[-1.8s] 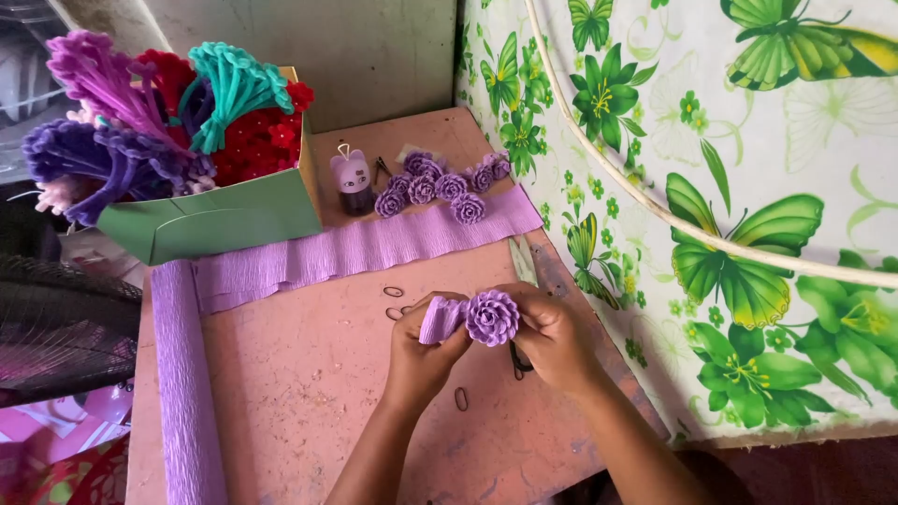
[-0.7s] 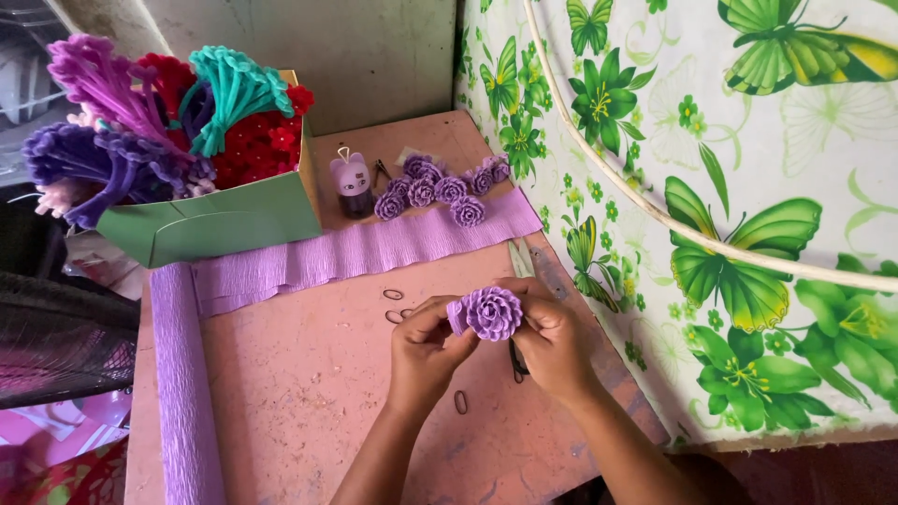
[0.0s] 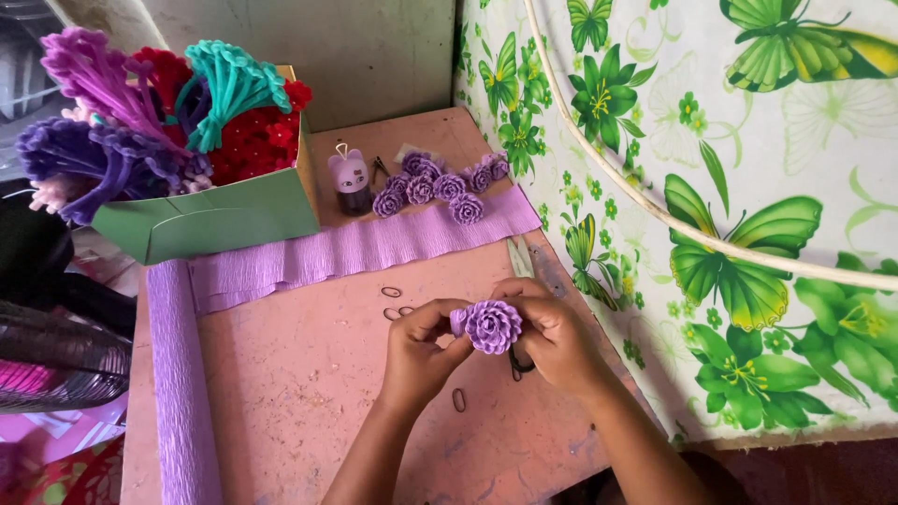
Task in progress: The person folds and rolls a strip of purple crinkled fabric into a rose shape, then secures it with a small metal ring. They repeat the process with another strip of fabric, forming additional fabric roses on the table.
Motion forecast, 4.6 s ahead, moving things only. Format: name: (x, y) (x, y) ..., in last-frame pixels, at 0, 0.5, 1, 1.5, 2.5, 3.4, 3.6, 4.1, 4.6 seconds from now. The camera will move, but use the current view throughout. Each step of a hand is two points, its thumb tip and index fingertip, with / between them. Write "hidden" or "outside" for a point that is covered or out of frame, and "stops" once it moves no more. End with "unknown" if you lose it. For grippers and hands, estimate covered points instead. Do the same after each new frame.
purple crepe rose: (492, 325) (491, 321) (493, 320) (459, 321) (491, 326) (485, 324) (479, 320) (510, 328) (505, 329)
left hand: (482, 331)/(476, 313) (474, 315)/(471, 304) (468, 313)/(475, 297) (469, 318)/(473, 296) (474, 328)/(475, 330) (460, 322)/(464, 322) (476, 350)/(473, 295) (502, 339)/(498, 317) (494, 333)/(495, 323)
right hand: (504, 323)/(482, 312) (504, 323)/(482, 302) (495, 330)/(484, 306) (482, 328)/(467, 314) (474, 332)/(487, 330) (474, 333)/(473, 332) (500, 330)/(503, 323) (510, 335)/(520, 305) (505, 327)/(501, 319)

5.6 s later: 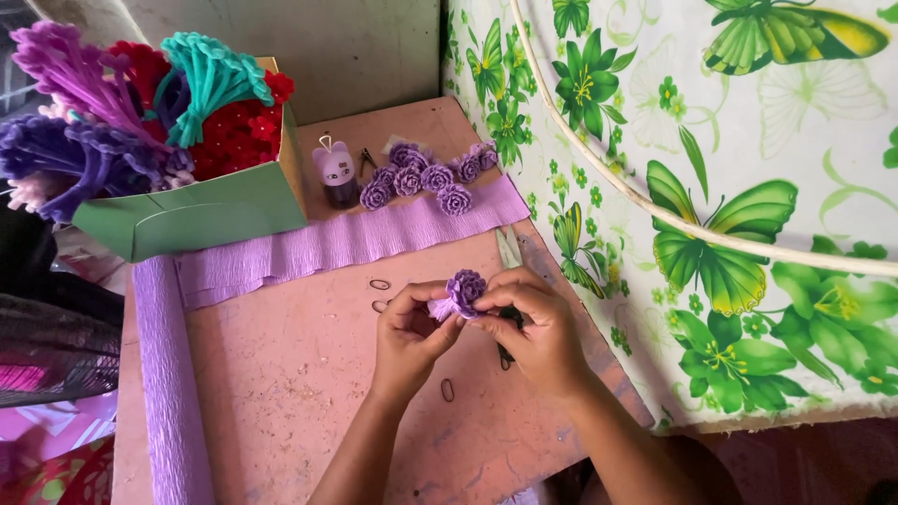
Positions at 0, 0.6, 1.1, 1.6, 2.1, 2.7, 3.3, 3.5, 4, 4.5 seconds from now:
purple crepe rose: (463, 295) (377, 259) (403, 267) (440, 285) (454, 291) (455, 291) (434, 287) (440, 287) (469, 301) (452, 293)
small dark elastic ring: (415, 306) (415, 306) (442, 297) (471, 288) (465, 302) (469, 313) (473, 327) (475, 332) hidden hidden
left hand: (466, 315)/(449, 294) (381, 276)/(367, 271) (407, 278)/(394, 269) (431, 293)/(434, 284) (447, 298)/(448, 289) (462, 311)/(459, 295) (426, 293)/(426, 290) (425, 294)/(433, 286) (462, 317)/(459, 303) (445, 307)/(434, 297)
right hand: (469, 314)/(474, 302) (470, 294)/(463, 283) (425, 326)/(427, 321) (481, 296)/(478, 286) (468, 296)/(462, 296) (466, 296)/(464, 295) (470, 331)/(476, 337) (501, 343)/(498, 364) (472, 354)/(468, 272) (474, 309)/(484, 325)

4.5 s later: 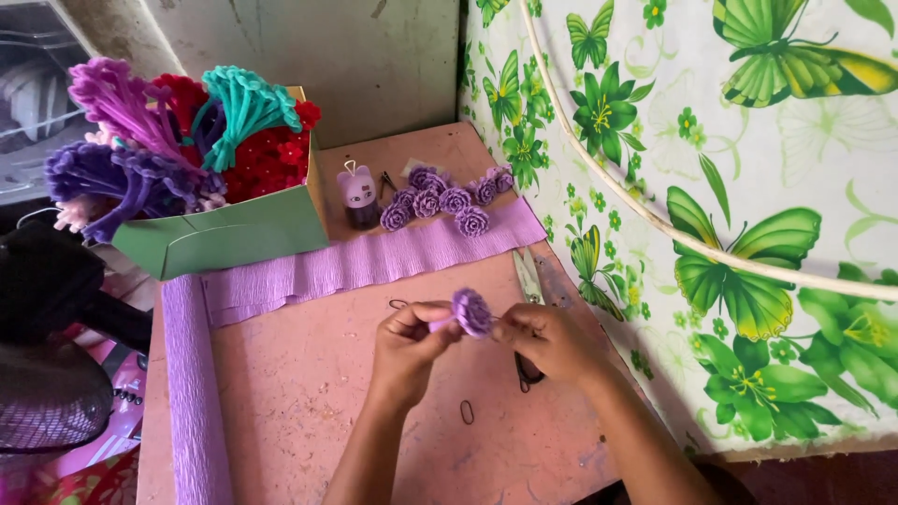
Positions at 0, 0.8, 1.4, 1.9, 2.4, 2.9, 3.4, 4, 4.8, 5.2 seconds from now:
purple crepe rose: (470, 313) (453, 294) (489, 315) (540, 373) (469, 300) (529, 366) (446, 288) (524, 364) (493, 309) (523, 358)
small dark elastic ring: hidden (498, 301) (517, 286) (549, 331) (498, 331) hidden hidden hidden hidden hidden
left hand: (463, 327)/(452, 317) (447, 307)/(445, 299) (481, 331)/(466, 303) (520, 382)/(518, 373) (458, 320)/(450, 308) (512, 372)/(511, 367) (438, 310)/(429, 299) (505, 370)/(507, 369) (478, 322)/(484, 326) (506, 362)/(507, 359)
right hand: (493, 329)/(503, 345) (534, 294)/(537, 250) (483, 364)/(512, 264) (545, 266)/(516, 278) (476, 357)/(499, 260) (535, 282)/(523, 293) (461, 336)/(477, 261) (527, 279)/(514, 292) (470, 332)/(490, 274) (519, 283)/(508, 293)

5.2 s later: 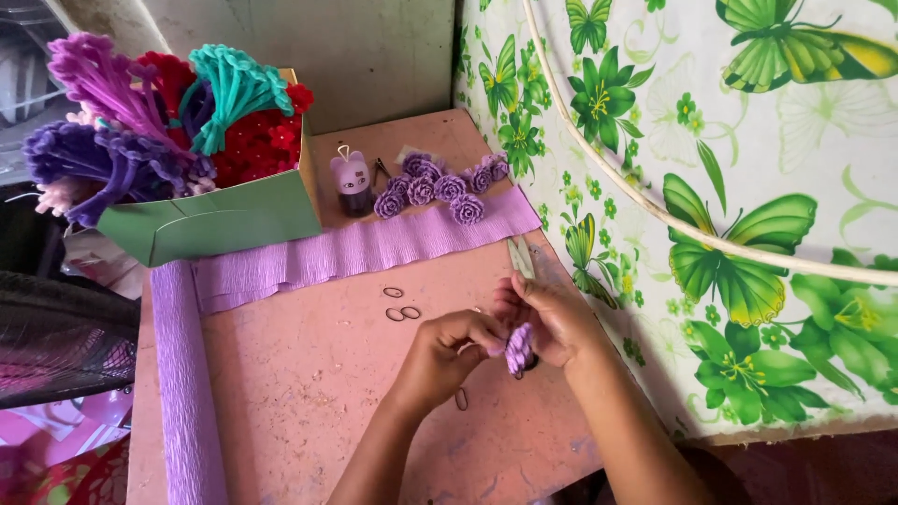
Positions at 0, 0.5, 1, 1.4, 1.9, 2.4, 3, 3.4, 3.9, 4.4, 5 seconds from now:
purple crepe rose: (518, 348) (458, 288) (483, 296) (500, 309) (494, 309) (487, 315) (480, 312) (475, 306) (420, 156) (415, 164) (415, 164)
purple crepe rose: (466, 209) (466, 209) (466, 209) (466, 209) (466, 209) (466, 209) (466, 209) (466, 209) (466, 209) (466, 209) (452, 181)
left hand: (501, 352)/(502, 349) (448, 305)/(440, 302) (475, 312)/(477, 288) (485, 321)/(499, 310) (482, 322)/(482, 316) (485, 321)/(472, 316) (463, 303)/(467, 286) (466, 305)/(456, 290) (461, 298)/(456, 288) (455, 301)/(450, 294) (454, 301)/(450, 295)
right hand: (514, 273)/(503, 284) (466, 316)/(479, 259) (469, 319)/(480, 264) (479, 322)/(478, 284) (489, 318)/(490, 308) (496, 311)/(489, 286) (493, 300)/(491, 290) (490, 310)/(493, 294) (428, 153)/(432, 141) (445, 158)/(444, 140) (463, 186)/(456, 173)

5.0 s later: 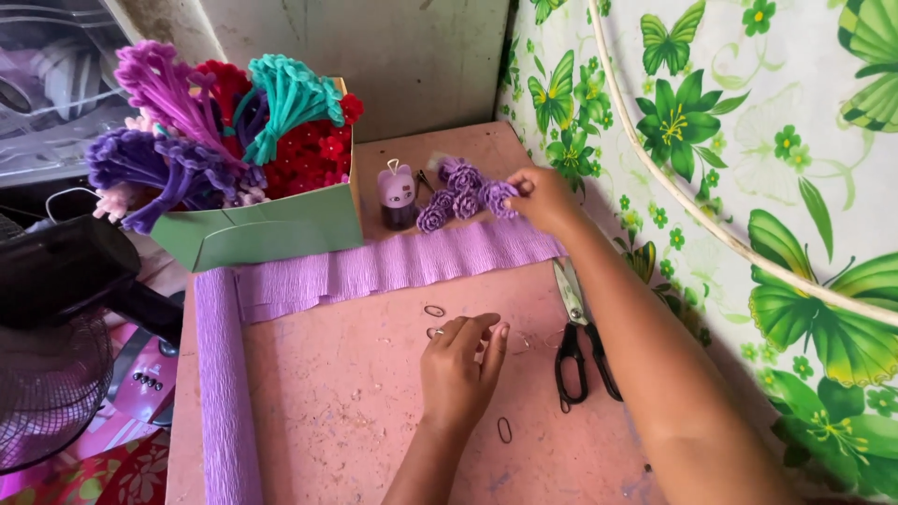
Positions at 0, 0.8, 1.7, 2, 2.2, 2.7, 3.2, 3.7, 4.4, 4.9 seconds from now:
purple crepe strip: (401, 264) (397, 264) (404, 281) (388, 312) (395, 313) (488, 307) (501, 438) (508, 424) (506, 444) (504, 455)
left hand: (504, 328)/(498, 321) (506, 328)/(500, 324) (531, 370)/(480, 287) (490, 337)/(493, 332) (516, 323)/(513, 316) (466, 358)/(470, 275) (347, 482)/(386, 382) (519, 356)/(507, 276) (508, 349)/(510, 351) (527, 352)/(519, 351)
right hand: (509, 204)/(502, 190) (557, 236)/(557, 238) (532, 349)/(531, 354) (543, 390)/(541, 354) (550, 360)/(539, 291) (623, 272)/(619, 264) (558, 318)/(543, 316) (524, 331)/(527, 339) (528, 359)/(515, 334) (528, 352)/(516, 340)

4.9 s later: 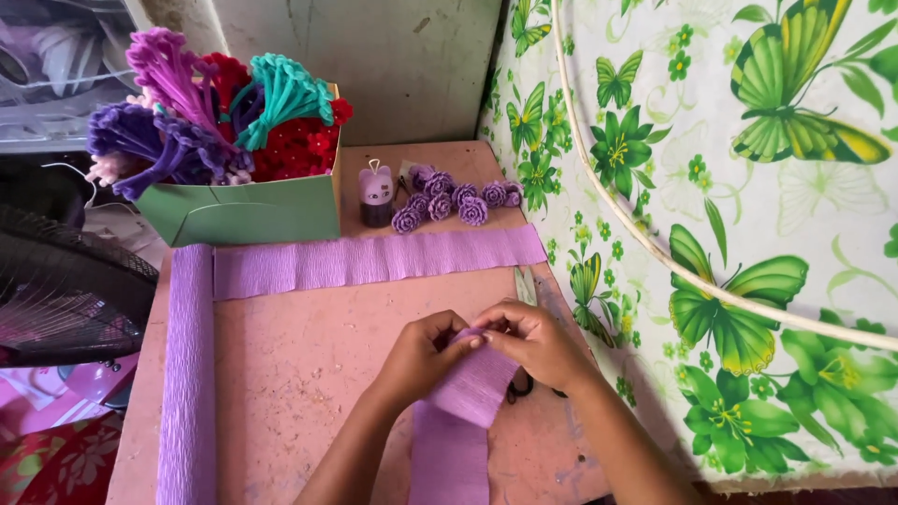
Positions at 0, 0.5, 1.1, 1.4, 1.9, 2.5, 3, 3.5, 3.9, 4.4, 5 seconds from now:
purple crepe strip: (452, 440) (465, 450) (466, 449) (468, 443) (466, 448) (466, 446) (465, 450) (463, 451) (464, 453) (455, 446) (467, 453)
left hand: (480, 343)/(473, 343) (491, 351)/(487, 347) (480, 348)/(477, 343) (482, 342)/(480, 344) (478, 350)/(482, 343) (484, 351)/(482, 344) (479, 349)/(476, 342) (482, 360)/(481, 352) (479, 364)/(478, 356) (486, 357)/(485, 352) (494, 347)/(488, 356)
right hand: (479, 341)/(469, 328) (489, 346)/(480, 342) (481, 339)/(470, 334) (481, 335)/(471, 336) (481, 346)/(471, 340) (484, 334)/(484, 345) (481, 344)/(473, 347) (481, 350)/(481, 349) (478, 354)/(481, 355) (486, 367)/(479, 348) (495, 352)/(494, 350)

